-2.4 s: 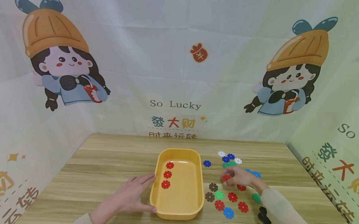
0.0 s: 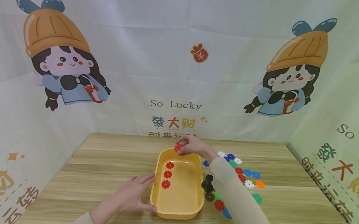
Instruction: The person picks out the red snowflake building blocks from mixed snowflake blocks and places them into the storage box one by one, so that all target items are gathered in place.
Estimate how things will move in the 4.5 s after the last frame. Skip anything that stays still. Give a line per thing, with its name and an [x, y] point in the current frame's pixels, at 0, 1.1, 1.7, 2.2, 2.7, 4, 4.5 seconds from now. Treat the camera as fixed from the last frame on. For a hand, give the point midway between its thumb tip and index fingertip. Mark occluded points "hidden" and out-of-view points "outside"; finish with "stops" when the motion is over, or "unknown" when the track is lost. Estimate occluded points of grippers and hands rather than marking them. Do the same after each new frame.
red snowflake block: [178, 147] [173, 174] [168, 192] [165, 193] stops
right hand: [174, 146] [171, 168] [166, 181] [164, 182] [164, 181] [185, 156] [199, 158]

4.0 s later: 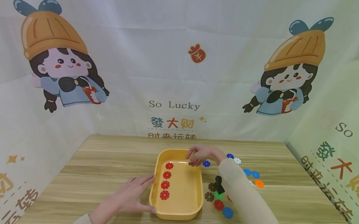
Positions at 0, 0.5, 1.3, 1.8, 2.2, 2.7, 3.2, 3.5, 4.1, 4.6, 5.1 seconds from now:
right hand: [184, 157] [198, 158] [217, 161] [227, 163] [230, 166] stops

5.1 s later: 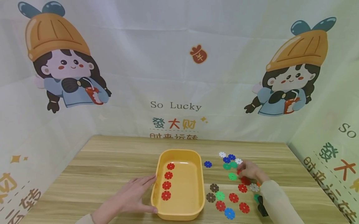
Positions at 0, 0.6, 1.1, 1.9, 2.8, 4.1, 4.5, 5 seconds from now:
red snowflake block: [240, 173] [240, 173] [239, 173] [236, 169] [215, 156] [174, 154] [172, 168] [170, 182]
right hand: [230, 168] [232, 170] [231, 170] [229, 164] [209, 152] [172, 151] [170, 163] [168, 175]

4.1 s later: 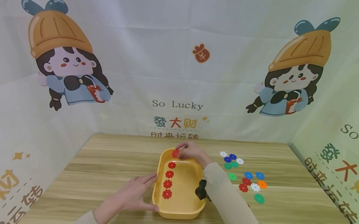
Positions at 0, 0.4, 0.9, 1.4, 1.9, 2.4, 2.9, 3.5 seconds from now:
red snowflake block: [176, 153] [173, 166] [171, 180] [169, 197] [167, 202] stops
right hand: [173, 150] [171, 162] [170, 174] [168, 185] [165, 189] [165, 186] [172, 166] [187, 159]

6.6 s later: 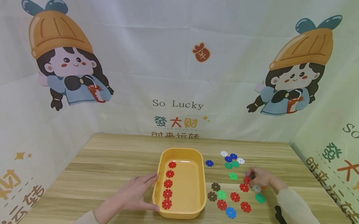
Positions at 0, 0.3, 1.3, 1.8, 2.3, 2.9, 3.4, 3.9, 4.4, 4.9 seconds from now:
red snowflake block: [248, 180] [247, 179] [242, 169] [234, 156] [217, 148] [199, 145] [182, 146] [179, 151] [180, 158] [182, 165]
right hand: [239, 177] [239, 177] [233, 164] [225, 152] [210, 144] [193, 143] [178, 143] [175, 148] [176, 155] [178, 160]

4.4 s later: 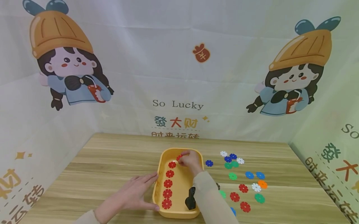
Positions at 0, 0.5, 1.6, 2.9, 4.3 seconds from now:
right hand: [176, 155] [178, 160] [181, 156] [194, 145] [219, 176]

